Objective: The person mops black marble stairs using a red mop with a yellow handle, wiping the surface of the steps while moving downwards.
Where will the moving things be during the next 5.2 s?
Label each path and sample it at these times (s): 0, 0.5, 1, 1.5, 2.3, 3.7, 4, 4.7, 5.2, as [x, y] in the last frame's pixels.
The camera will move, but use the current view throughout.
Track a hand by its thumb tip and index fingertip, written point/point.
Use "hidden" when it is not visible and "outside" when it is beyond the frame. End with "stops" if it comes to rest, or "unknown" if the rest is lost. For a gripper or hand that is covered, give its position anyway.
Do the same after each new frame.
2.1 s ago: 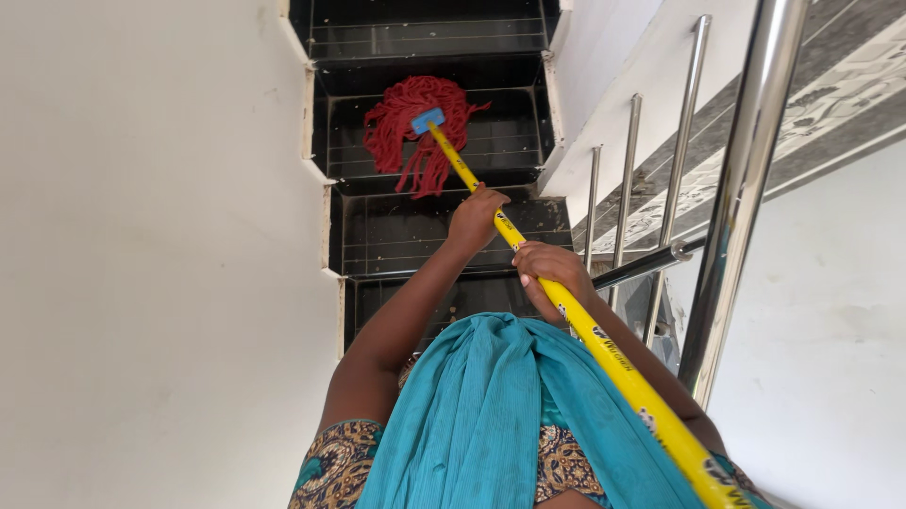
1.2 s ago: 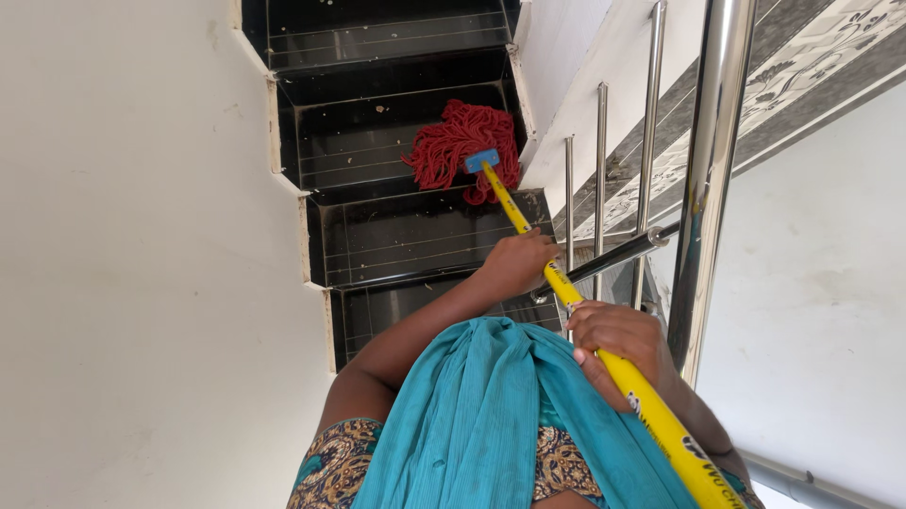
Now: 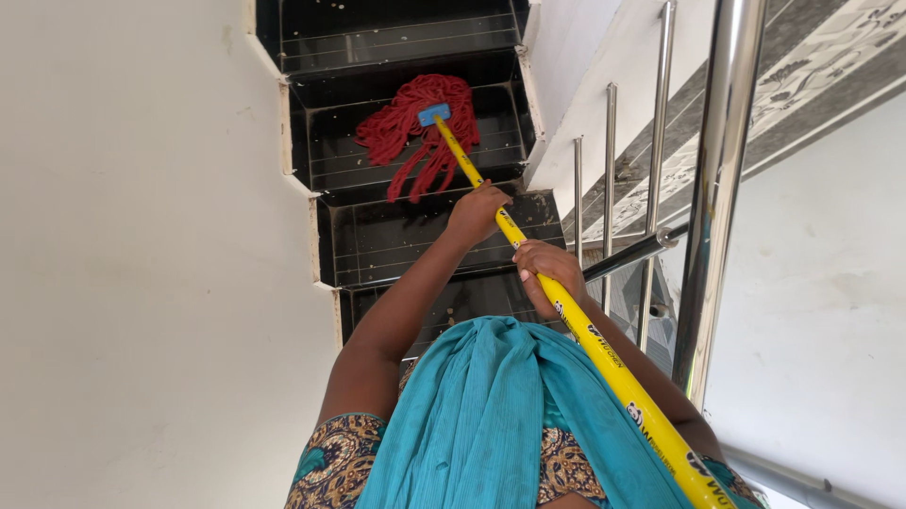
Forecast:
red string mop with yellow handle: [511, 230] [551, 249] [587, 307] [522, 258] [427, 238] [439, 243] [415, 248] [456, 256] [497, 235]
left hand: [498, 214]/[507, 203] [541, 230]/[546, 223] [564, 282]/[575, 265] [512, 234]/[517, 227] [416, 222]/[419, 213] [434, 220]/[437, 211] [406, 228]/[409, 215] [443, 240]/[442, 224] [484, 215]/[490, 204]
right hand: [523, 271]/[526, 277] [559, 300]/[559, 306] [607, 383]/[614, 391] [524, 316]/[531, 318] [439, 288]/[444, 287] [438, 310]/[445, 300] [421, 307]/[428, 302] [481, 301]/[492, 303] [513, 276]/[519, 283]

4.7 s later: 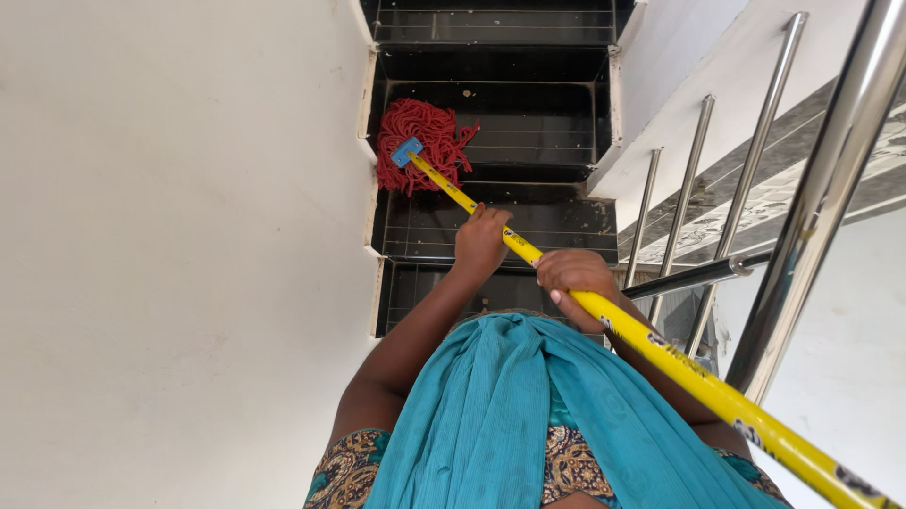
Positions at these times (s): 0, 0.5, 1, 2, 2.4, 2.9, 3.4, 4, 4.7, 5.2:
red string mop with yellow handle: [522, 249] [564, 235] [625, 248] [595, 307] [568, 266] [634, 262] [682, 313] [658, 292] [518, 222] [481, 223]
left hand: [504, 232]/[507, 216] [548, 215]/[556, 205] [605, 231]/[619, 222] [567, 284]/[576, 267] [545, 241]/[554, 228] [611, 235]/[623, 226] [647, 284]/[658, 273] [627, 268]/[634, 258] [506, 205]/[509, 194] [470, 206]/[473, 195]
right hand: [550, 295]/[561, 300] [582, 277]/[588, 285] [639, 286]/[640, 296] [625, 374]/[636, 379] [589, 318]/[596, 326] [657, 311]/[657, 318] [728, 374]/[722, 383] [683, 357]/[691, 367] [525, 270]/[528, 272] [492, 273]/[502, 274]

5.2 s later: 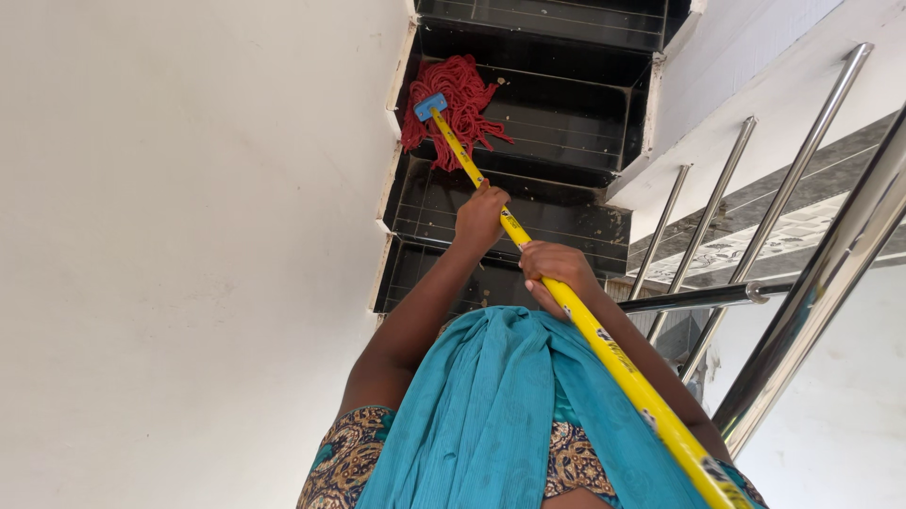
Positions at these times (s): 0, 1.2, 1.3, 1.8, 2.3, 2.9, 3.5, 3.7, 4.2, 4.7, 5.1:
red string mop with yellow handle: [515, 230] [623, 275] [624, 269] [637, 277] [632, 279] [625, 283] [621, 265] [603, 258] [539, 245] [540, 254] [564, 274]
left hand: [502, 213]/[506, 202] [600, 263]/[614, 247] [604, 257]/[620, 239] [608, 261]/[625, 243] [604, 261]/[620, 245] [605, 262]/[618, 245] [603, 232]/[613, 218] [586, 226]/[595, 214] [523, 211]/[526, 198] [520, 220]/[521, 211] [536, 245]/[538, 234]
right hand: [526, 281]/[536, 284] [657, 333]/[657, 339] [666, 323]/[689, 282] [740, 483]/[735, 406] outside/[756, 478] [727, 430]/[750, 356] [624, 367]/[650, 375] [604, 366]/[629, 361] [549, 336]/[559, 313] [579, 359]/[597, 346] [630, 379]/[652, 380]

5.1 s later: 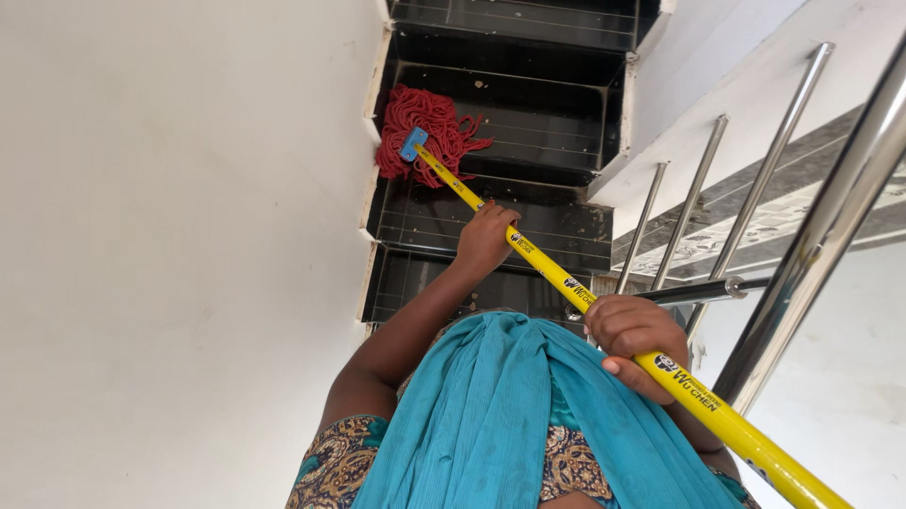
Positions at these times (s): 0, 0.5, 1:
red string mop with yellow handle: [539, 262] [583, 263] [654, 290]
left hand: [513, 231]/[515, 220] [557, 224]/[566, 211] [627, 255]/[636, 242]
right hand: [604, 369]/[626, 367] [617, 349]/[630, 361] [696, 393]/[697, 410]

